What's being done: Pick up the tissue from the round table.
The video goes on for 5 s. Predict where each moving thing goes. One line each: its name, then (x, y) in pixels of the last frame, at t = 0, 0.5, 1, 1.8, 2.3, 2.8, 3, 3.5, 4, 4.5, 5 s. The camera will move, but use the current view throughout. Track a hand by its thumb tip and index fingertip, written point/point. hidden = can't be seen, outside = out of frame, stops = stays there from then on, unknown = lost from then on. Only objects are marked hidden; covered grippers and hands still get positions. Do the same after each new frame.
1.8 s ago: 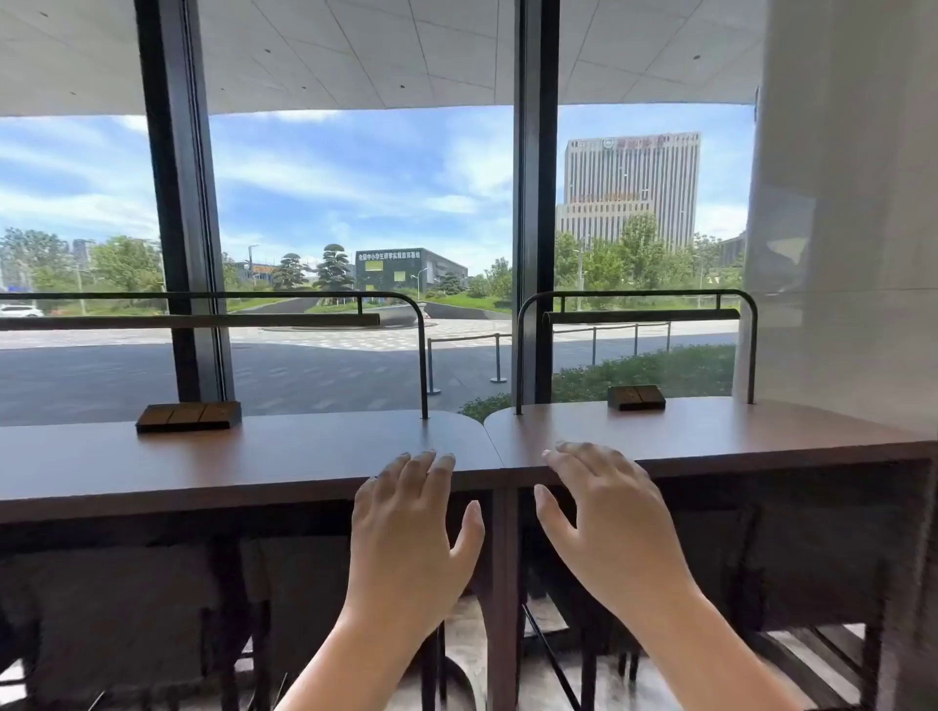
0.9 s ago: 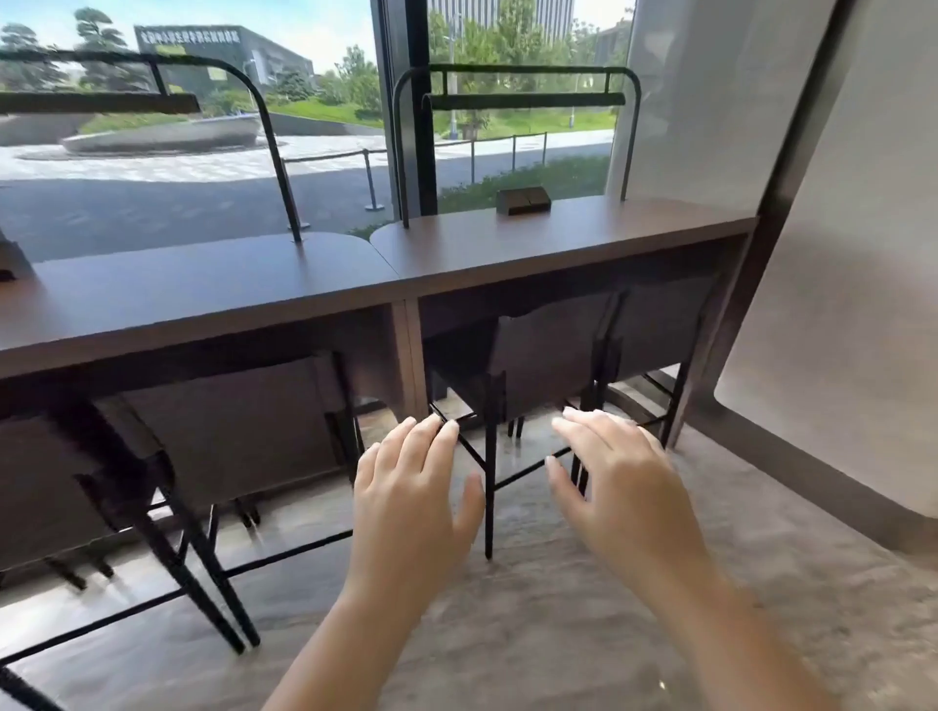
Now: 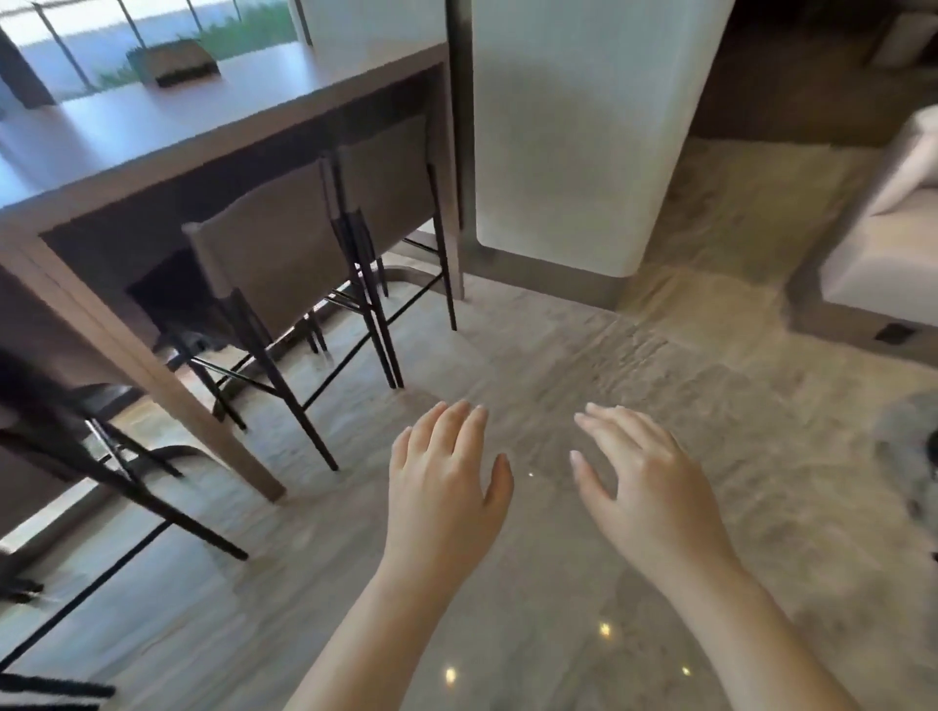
left hand: (496, 460)/(476, 419) (842, 520)/(827, 471) outside outside outside outside outside outside outside outside outside
right hand: (580, 455)/(581, 425) outside outside outside outside outside outside outside outside outside outside

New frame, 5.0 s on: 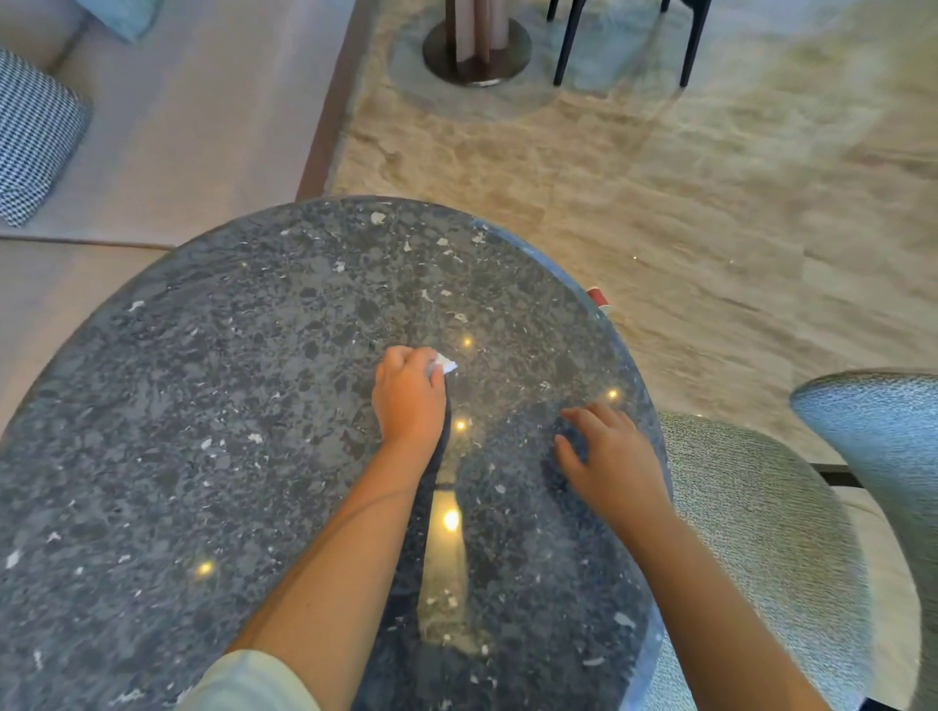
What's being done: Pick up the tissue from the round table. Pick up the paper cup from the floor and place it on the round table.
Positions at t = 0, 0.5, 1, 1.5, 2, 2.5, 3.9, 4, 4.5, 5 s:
crumpled white tissue: (443, 364) (453, 419) (465, 573) outside outside hidden outside outside outside outside
left hand: (435, 364)/(432, 355) (436, 416)/(451, 414) (455, 562)/(465, 559) outside outside unknown
right hand: (559, 433)/(562, 411) (564, 453)/(568, 427) (589, 641)/(603, 582) outside unknown

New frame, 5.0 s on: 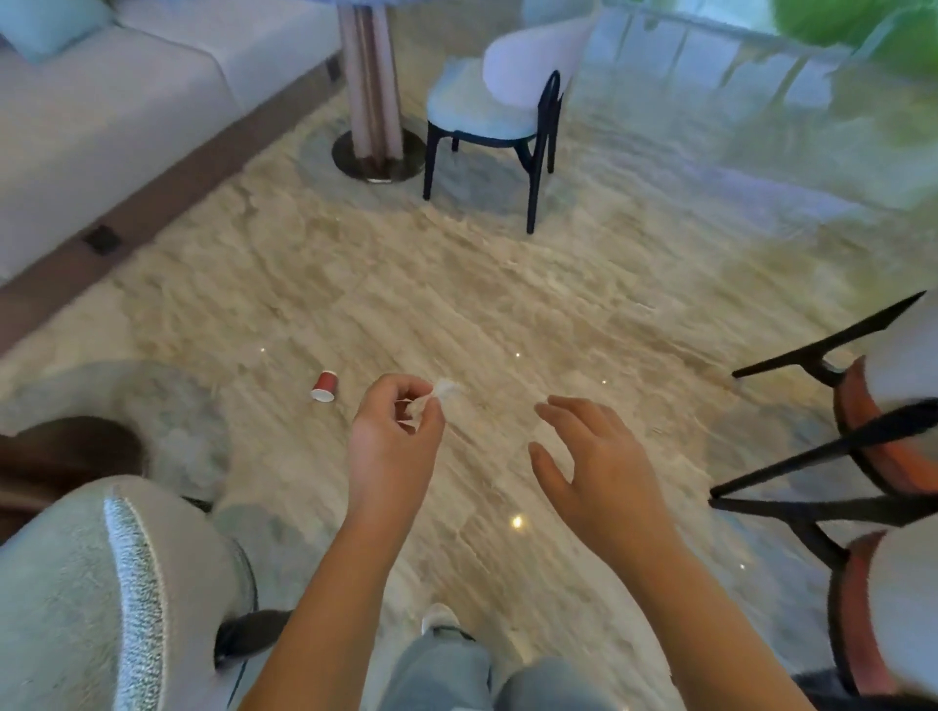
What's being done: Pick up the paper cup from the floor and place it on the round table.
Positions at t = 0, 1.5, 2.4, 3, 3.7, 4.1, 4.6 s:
crumpled white tissue: (435, 393) (261, 348) (290, 400) (295, 407) (290, 387) (270, 358) (258, 289)
red paper cup: (325, 386) (325, 386) (327, 388) (334, 396) (321, 372) (309, 335) (310, 272)
left hand: (434, 395)/(434, 392) (262, 351)/(258, 345) (291, 400)/(289, 397) (295, 408)/(293, 403) (291, 388)/(288, 383) (269, 360)/(267, 356) (259, 291)/(253, 283)
right hand: (536, 448)/(540, 412) (315, 330)/(306, 321) (328, 384)/(312, 378) (333, 400)/(317, 388) (320, 377)/(306, 361) (302, 337)/(297, 316) (294, 266)/(297, 244)

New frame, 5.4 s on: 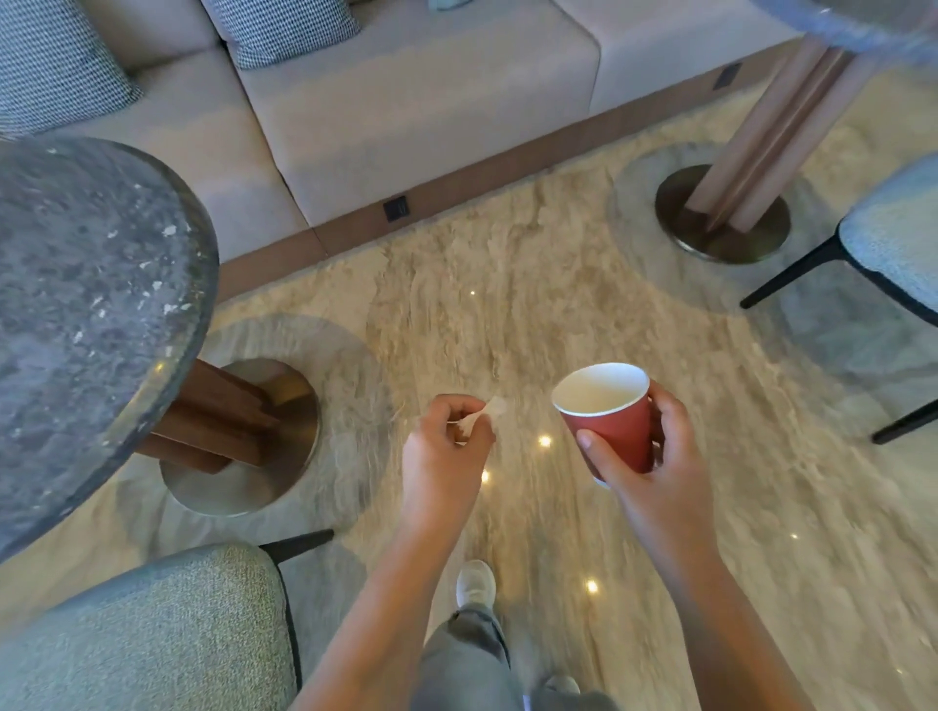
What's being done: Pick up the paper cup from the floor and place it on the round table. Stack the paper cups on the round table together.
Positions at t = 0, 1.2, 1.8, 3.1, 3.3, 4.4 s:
crumpled white tissue: (484, 415) (868, 103) outside outside outside outside
red paper cup: (608, 421) outside outside outside outside outside
left hand: (484, 413)/(487, 405) (876, 100)/(877, 96) outside outside outside outside
right hand: (581, 437)/(634, 381) outside outside outside outside outside

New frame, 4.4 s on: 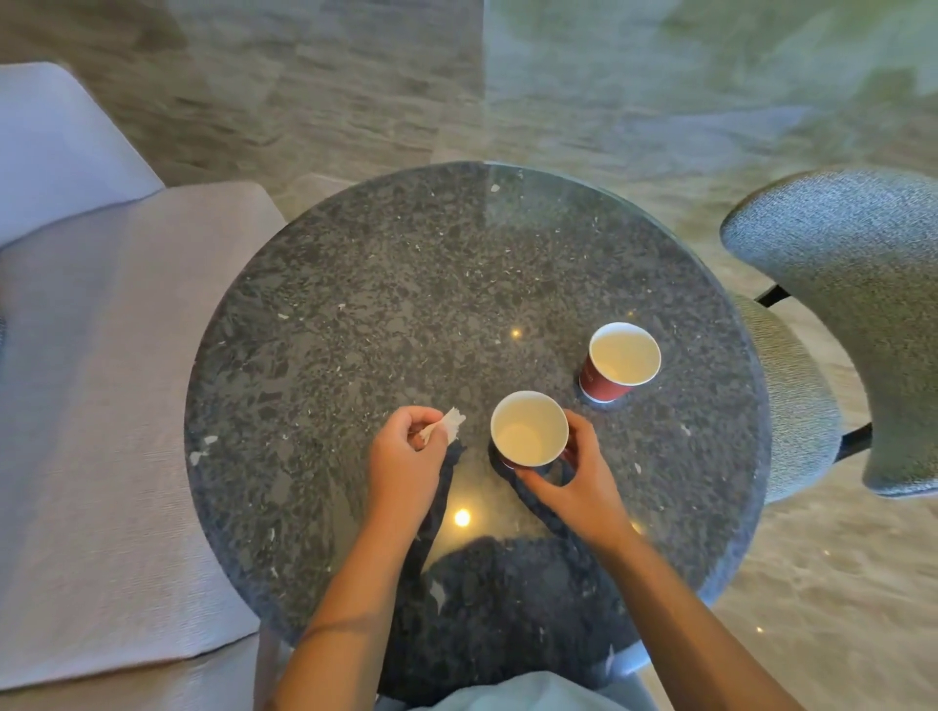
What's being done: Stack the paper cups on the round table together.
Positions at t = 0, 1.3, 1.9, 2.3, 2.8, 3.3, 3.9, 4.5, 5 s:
crumpled white tissue: (444, 425) (443, 408) (442, 428) (437, 440) (422, 453) (418, 457) (429, 450) (518, 421) (790, 444)
red paper cup: (529, 435) (523, 437) (523, 437) (523, 437) (523, 437) (523, 437) (530, 437) (599, 442) (819, 507)
red paper cup: (617, 364) (617, 363) (615, 363) (584, 372) (546, 412) (534, 424) (532, 423) (624, 422) (881, 492)
left hand: (442, 422)/(445, 418) (441, 407)/(443, 404) (440, 424)/(441, 420) (432, 438)/(435, 432) (417, 451)/(419, 445) (415, 458)/(418, 447) (426, 449)/(428, 442) (512, 419)/(519, 412) (799, 439)/(797, 436)
right hand: (509, 470)/(547, 410) (592, 371)/(654, 324) (597, 384)/(653, 318) (565, 404)/(619, 318) (523, 446)/(561, 366) (514, 456)/(549, 383) (507, 468)/(551, 383) (593, 458)/(657, 389) (833, 520)/outside

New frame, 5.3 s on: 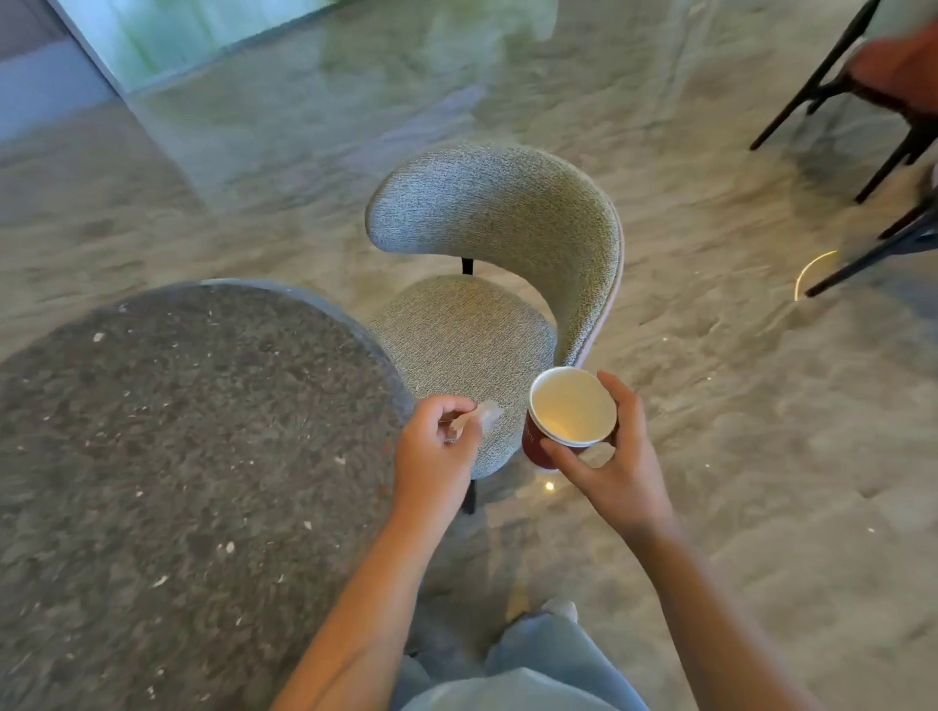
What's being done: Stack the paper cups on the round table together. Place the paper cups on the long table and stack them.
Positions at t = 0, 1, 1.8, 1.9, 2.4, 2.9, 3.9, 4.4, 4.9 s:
crumpled white tissue: (478, 418) outside outside outside outside outside outside outside outside
red paper cup: (555, 437) outside outside outside outside outside outside outside outside
red paper cup: (572, 408) outside outside outside outside outside outside outside outside
left hand: (495, 407)/(480, 407) outside outside outside outside outside outside outside outside
right hand: (541, 449)/(591, 378) outside outside outside outside outside outside outside outside

